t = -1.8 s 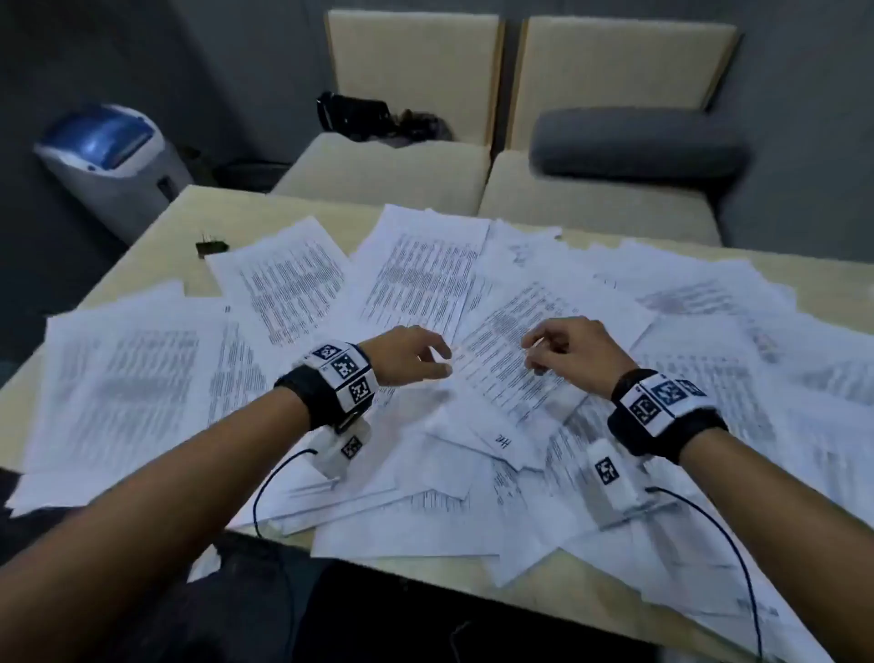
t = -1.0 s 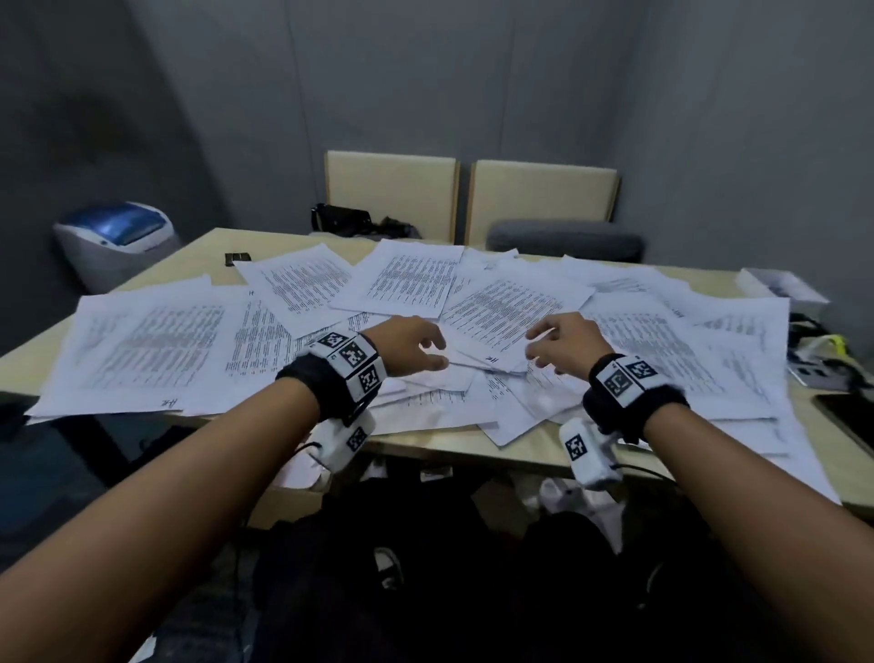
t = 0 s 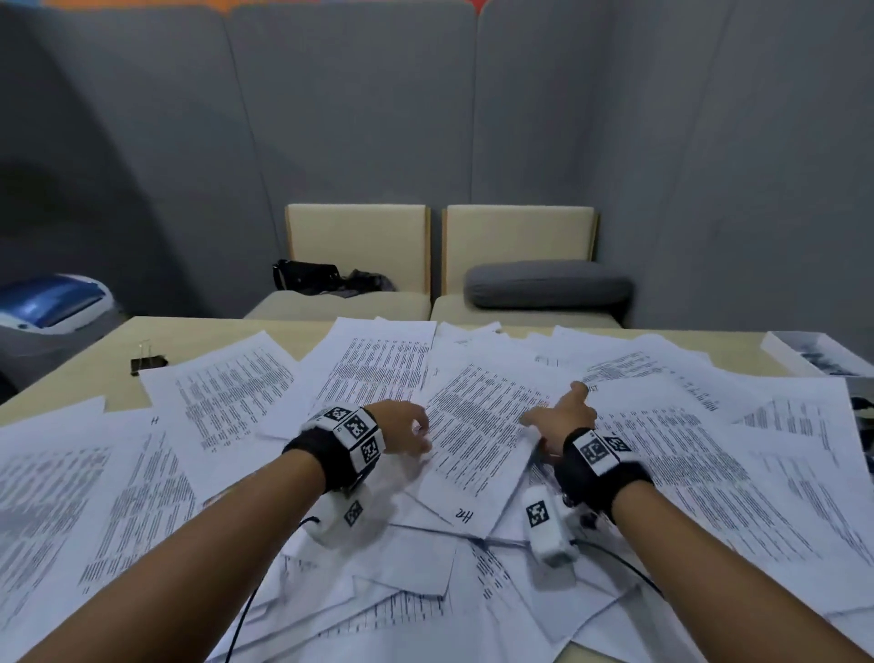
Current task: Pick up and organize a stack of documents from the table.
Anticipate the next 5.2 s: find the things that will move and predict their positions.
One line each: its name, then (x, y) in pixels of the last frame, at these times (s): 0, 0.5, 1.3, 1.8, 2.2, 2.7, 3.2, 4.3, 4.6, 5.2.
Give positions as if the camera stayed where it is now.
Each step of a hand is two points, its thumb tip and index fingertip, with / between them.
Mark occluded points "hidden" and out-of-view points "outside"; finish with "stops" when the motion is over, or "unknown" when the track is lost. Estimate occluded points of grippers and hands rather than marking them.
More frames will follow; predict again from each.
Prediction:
stack of printed papers: (478, 435) (499, 352) (362, 493) (350, 490) (337, 403) (460, 453) (449, 452) (425, 485) (420, 483) (417, 485)
printed paper sheet: hidden hidden (451, 409) (494, 338) (459, 354) (470, 443) (452, 453) hidden hidden hidden
printed paper sheet: hidden hidden hidden (556, 525) hidden hidden hidden (555, 493) (547, 479) (472, 434)
left hand: (431, 442)/(425, 427) (427, 362)/(422, 363) (298, 509)/(304, 493) (293, 498)/(296, 489) (333, 397)/(345, 387) (405, 393)/(390, 398) (397, 452)/(389, 428) (366, 475)/(360, 483) (362, 487)/(357, 482) (355, 405)/(378, 424)
right hand: (523, 422)/(568, 393) (546, 354)/(532, 306) (486, 457)/(512, 436) (571, 340)/(566, 348) (545, 381)/(536, 378) (492, 444)/(507, 418) (494, 448)/(516, 424) (594, 478)/(611, 447) (577, 443)/(596, 410) (541, 457)/(562, 427)

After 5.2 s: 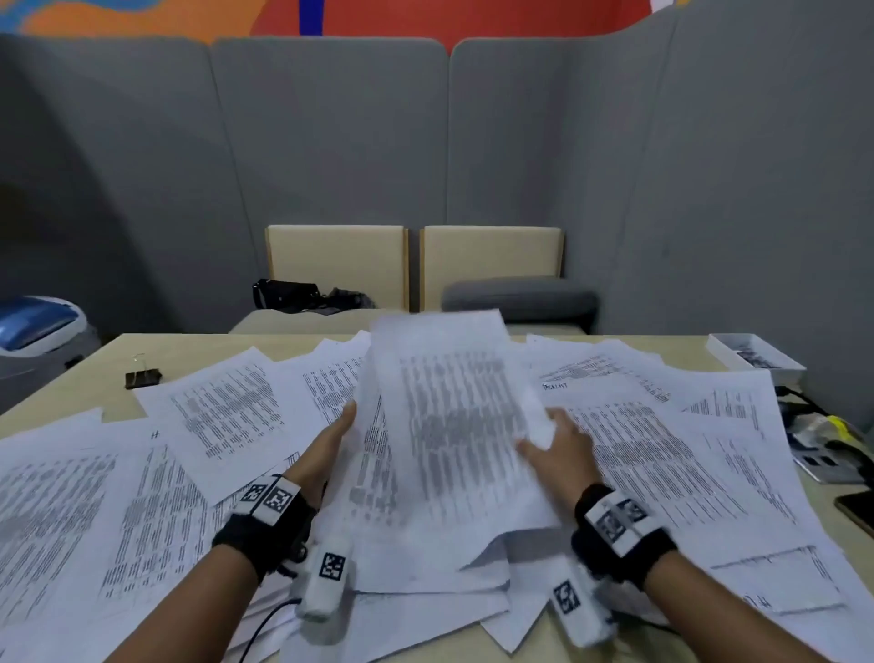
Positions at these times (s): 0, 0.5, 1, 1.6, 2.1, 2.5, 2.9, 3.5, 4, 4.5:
stack of printed papers: (410, 472) (447, 473) (456, 491) (456, 483) (459, 475) (454, 492) (458, 501) (455, 498) (454, 497) (464, 501)
printed sheet marked TASK LIST: (649, 458) (642, 421) (653, 415) (654, 411) (650, 422) (571, 371) (503, 467) hidden hidden hidden
printed sheets marked IT LOGS: hidden hidden (680, 493) (680, 493) (680, 493) (680, 493) (680, 493) (658, 515) (680, 476) (603, 297)
left hand: (354, 400)/(373, 419) (401, 470)/(404, 448) (407, 488)/(410, 475) (415, 491)/(405, 481) (410, 485)/(410, 475) (411, 485)/(407, 476) (424, 465)/(421, 464) (411, 476)/(414, 474) stops
right hand: (518, 441)/(535, 415) (616, 442)/(629, 439) (657, 450)/(697, 435) (674, 407)/(682, 396) (650, 423)/(682, 403) (596, 368)/(606, 362) (493, 479)/(500, 455) (663, 477)/(725, 434) (697, 426)/(707, 412) (629, 246)/(640, 208)

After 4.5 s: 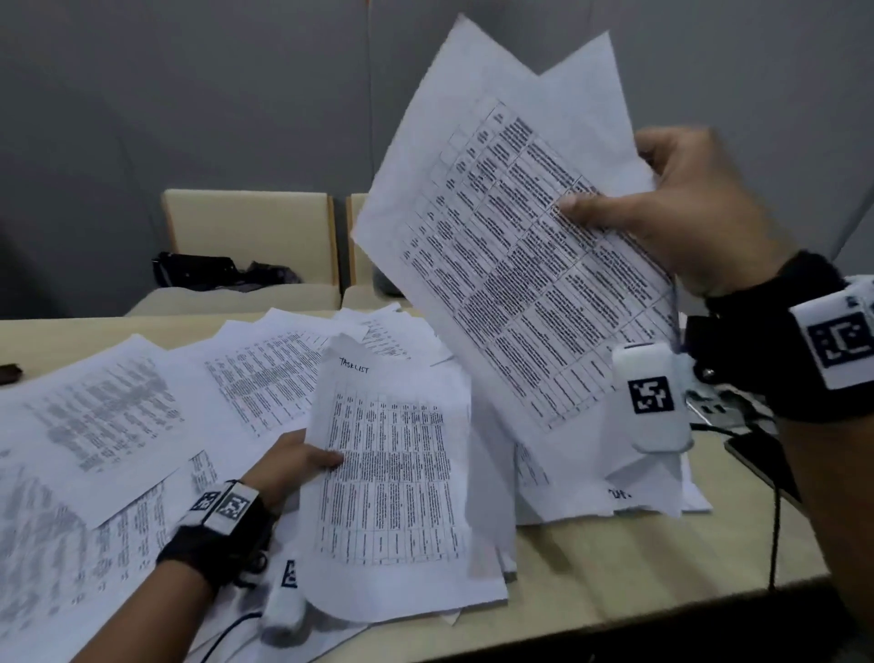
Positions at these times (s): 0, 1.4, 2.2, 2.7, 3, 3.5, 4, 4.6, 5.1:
stack of printed papers: (396, 481) (374, 304) (351, 348) (300, 419) (347, 452) (342, 451) (343, 450) (349, 467) (365, 468)
printed sheets marked IT LOGS: (526, 260) (359, 328) hidden hidden hidden hidden hidden hidden hidden
printed sheets marked HR: (527, 361) (527, 361) (527, 361) (527, 361) (518, 363) (492, 366) (446, 344) (344, 259) (357, 467)
left hand: (335, 465)/(342, 456) (315, 321)/(297, 284) (308, 345)/(303, 328) (250, 400)/(236, 415) (299, 446)/(275, 454) (299, 442)/(281, 448) (300, 442)/(281, 444) (300, 443)/(282, 449) (296, 397)/(301, 414)
right hand: (553, 206)/(564, 165) (445, 279)/(482, 249) (383, 377)/(390, 353) (556, 400)/(558, 395) (522, 391)/(580, 371) (559, 398)/(557, 365) (509, 371)/(499, 341) (471, 310)/(476, 275) (459, 472)/(447, 453)

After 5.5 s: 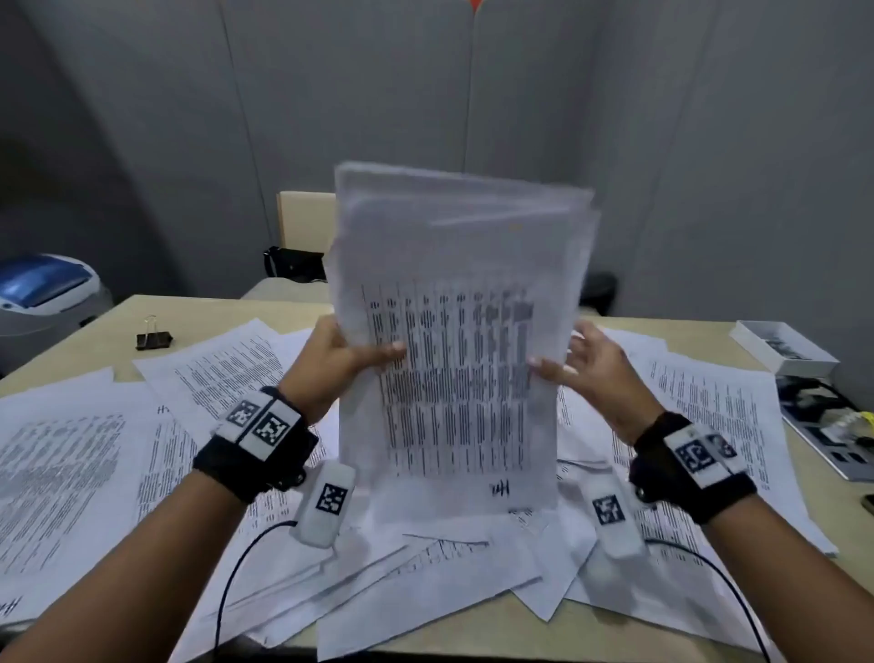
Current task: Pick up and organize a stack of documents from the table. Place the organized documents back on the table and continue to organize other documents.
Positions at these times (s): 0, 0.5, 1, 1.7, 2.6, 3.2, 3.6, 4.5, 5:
stack of printed papers: (457, 349) (464, 350) (460, 335) (148, 378) (81, 451) stops
stack of printed papers: hidden hidden hidden (367, 378) (367, 378) (388, 385) (424, 408) (540, 279) (507, 205)
left hand: (401, 349)/(404, 330) (419, 390)/(413, 361) (420, 399)/(417, 380) (75, 426)/(72, 411) (333, 397)/(312, 402) (336, 429)/(325, 394) (348, 472)/(383, 436) (445, 331)/(446, 332) (452, 279)/(435, 259)
right hand: (527, 360)/(543, 324) (484, 392)/(508, 377) (476, 417)/(507, 399) (411, 424)/(409, 394) (464, 426)/(464, 417) (468, 422)/(485, 418) (462, 411)/(491, 395) (589, 321)/(596, 289) (548, 273)/(575, 252)

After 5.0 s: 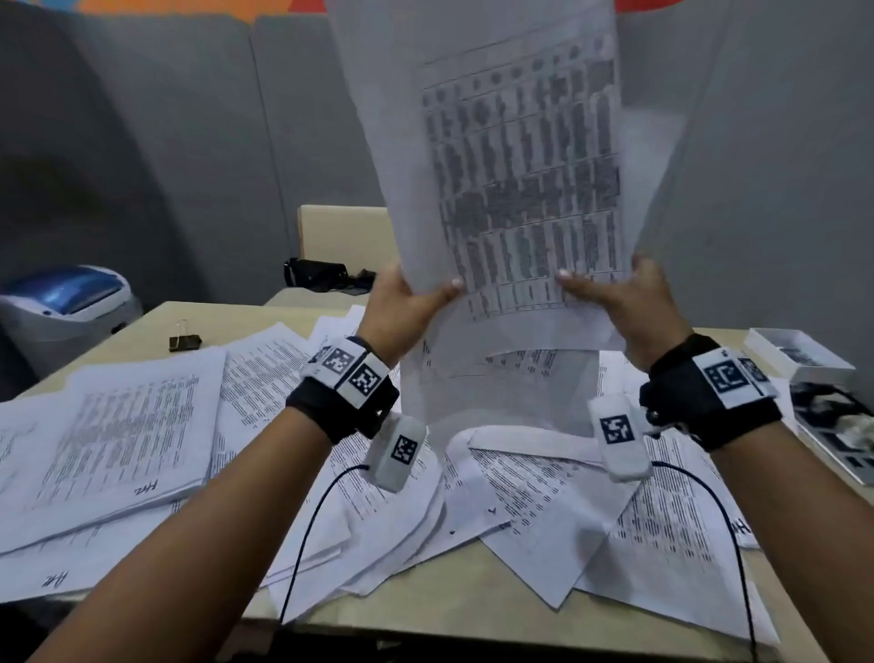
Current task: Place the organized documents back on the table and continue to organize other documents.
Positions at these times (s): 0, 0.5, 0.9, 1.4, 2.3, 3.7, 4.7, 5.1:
stack of printed papers: (516, 212) (502, 332) (495, 302) (481, 293) (427, 394) (454, 424) (436, 422) (447, 434)
printed sheet marked HR: hidden hidden hidden hidden (542, 391) (453, 416) hidden hidden
printed sheet marked HR: hidden hidden hidden hidden hidden (562, 393) (542, 275) (541, 316)
left hand: (465, 281)/(450, 263) (450, 283)/(449, 270) (449, 269)/(443, 285) (436, 296)/(429, 306) (382, 382)/(379, 383) (398, 430)/(397, 416) (404, 416)/(396, 420) (404, 410)/(395, 411)
right hand: (556, 275)/(581, 256) (533, 295)/(551, 268) (508, 290)/(522, 280) (486, 330)/(506, 317) (557, 422)/(598, 405) (584, 415)/(625, 397) (584, 301)/(583, 283) (606, 325)/(614, 309)

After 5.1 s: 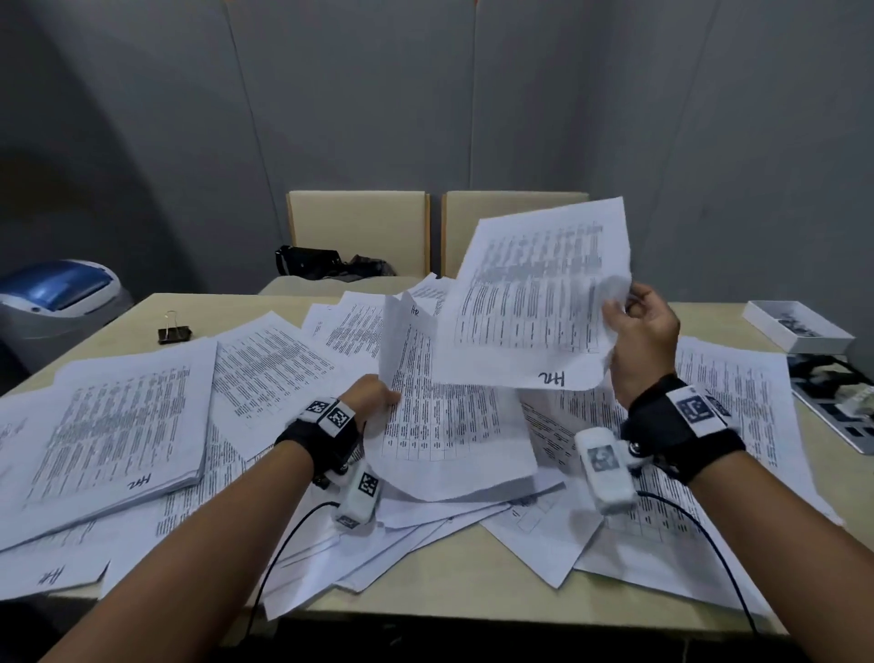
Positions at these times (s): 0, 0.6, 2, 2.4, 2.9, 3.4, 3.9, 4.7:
stack of printed papers: (444, 417) (465, 423) (431, 338) (497, 378) (508, 229) (507, 248) (485, 302) (422, 285)
printed sheet marked HR: (535, 294) (469, 423) hidden hidden hidden hidden hidden hidden
printed sheets marked HR: (669, 526) (669, 526) (577, 245) (506, 382) hidden hidden hidden hidden
left hand: (399, 395)/(390, 396) (437, 402)/(419, 397) (419, 350)/(422, 359) (401, 258)/(445, 266) (446, 232)/(437, 222) (442, 261)/(440, 245) (447, 279)/(432, 252) (365, 299)/(357, 326)
right hand: (602, 301)/(610, 284) (526, 429)/(532, 409) (628, 198)/(650, 223) (562, 288)/(589, 286) (558, 246)/(575, 231) (533, 281)/(566, 253) (510, 286)/(527, 268) (503, 372)/(507, 358)

